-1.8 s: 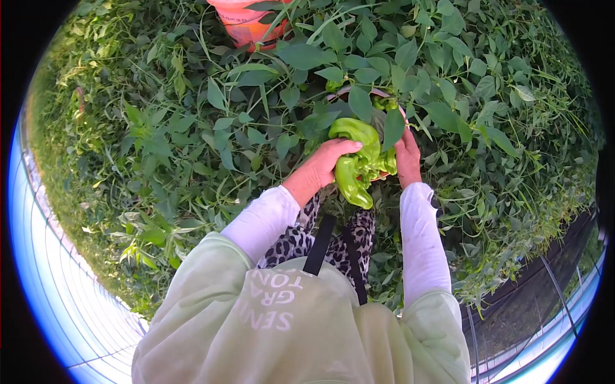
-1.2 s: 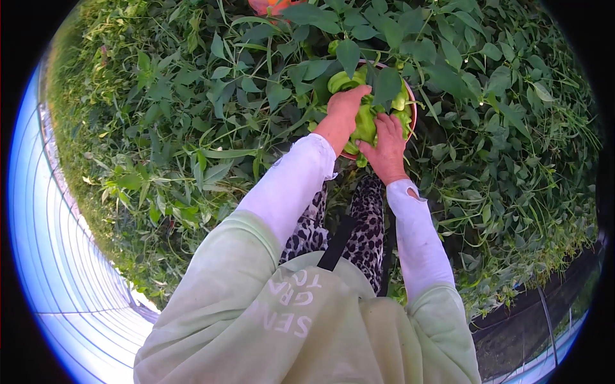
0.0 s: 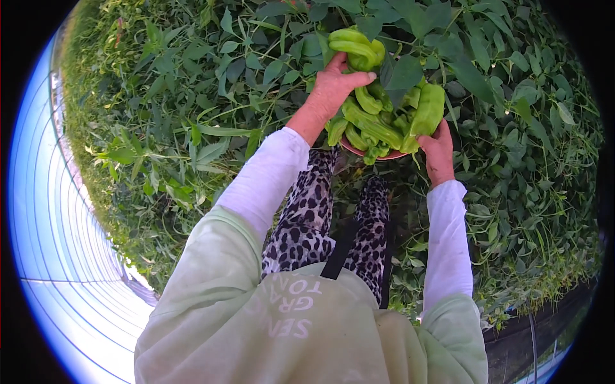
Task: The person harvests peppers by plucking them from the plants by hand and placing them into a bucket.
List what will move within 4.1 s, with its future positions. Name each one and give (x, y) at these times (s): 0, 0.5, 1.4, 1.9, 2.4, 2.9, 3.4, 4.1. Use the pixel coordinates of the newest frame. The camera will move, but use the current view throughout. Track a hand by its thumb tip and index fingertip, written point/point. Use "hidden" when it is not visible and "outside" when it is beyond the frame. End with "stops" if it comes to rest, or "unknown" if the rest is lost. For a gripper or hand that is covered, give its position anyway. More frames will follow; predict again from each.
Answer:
large long green pepper: (426, 115) (443, 164) (425, 153) (394, 209) (364, 164) (366, 162) (419, 94) (383, 118)
curled green pepper bunch: (357, 48) (371, 52) (362, 56) (368, 53) stops
left hand: (372, 79)/(361, 55) (369, 72)/(359, 61) (367, 62)/(363, 51) (326, 131)/(309, 119) (350, 128)/(341, 126) (350, 131)/(341, 127) (308, 74)/(288, 43) (264, 88)/(263, 83)
right hand: (420, 136)/(428, 112) (440, 187)/(447, 168) (415, 149)/(428, 140) (411, 235)/(407, 193) (380, 181)/(378, 164) (385, 176)/(381, 161) (463, 136)/(449, 112) (418, 127)/(410, 117)

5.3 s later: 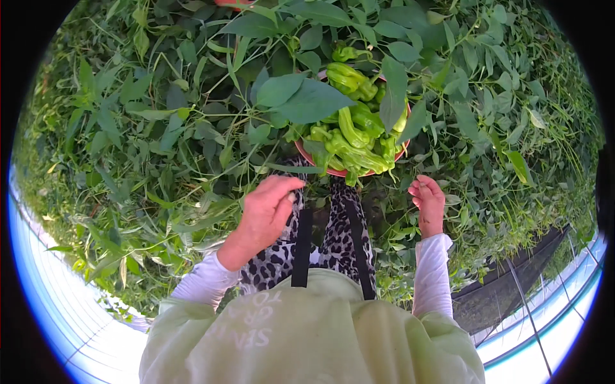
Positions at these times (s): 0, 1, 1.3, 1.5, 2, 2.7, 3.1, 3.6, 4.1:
pink bucket of green peppers: (354, 125) (355, 109) (360, 101) (361, 138) (316, 241) (299, 238) (297, 237) (299, 237) (286, 241)
curled green pepper bunch: (350, 81) (361, 26) (375, 13) (386, 51) (291, 186) (264, 235) (261, 238) (264, 245) (257, 254)
left hand: (283, 193)/(290, 177) (315, 113)/(315, 106) (311, 114)/(310, 108) (315, 158)/(302, 146) (304, 255)/(299, 246) (299, 257)/(298, 251) (297, 258)/(297, 253) (297, 261)/(296, 255) (257, 250)/(249, 251)
right hand: (420, 180)/(417, 173) (413, 102)/(407, 89) (424, 94)/(418, 85) (435, 124)/(428, 111) (363, 220)/(361, 208) (309, 223)/(307, 215) (309, 225)/(305, 217) (313, 230)/(307, 216) (335, 215)/(328, 204)

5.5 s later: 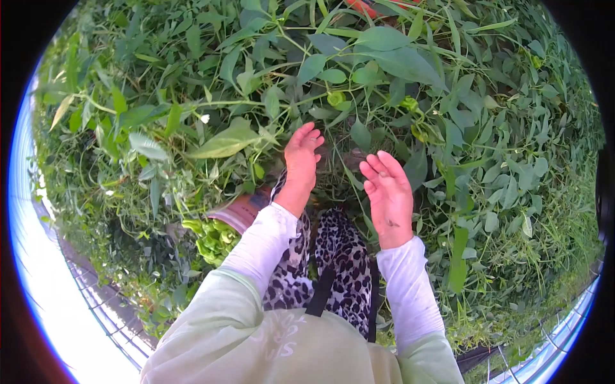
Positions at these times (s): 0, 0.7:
left hand: (314, 137)/(313, 125) (353, 93)/(356, 87)
right hand: (380, 173)/(378, 155) (406, 135)/(407, 130)

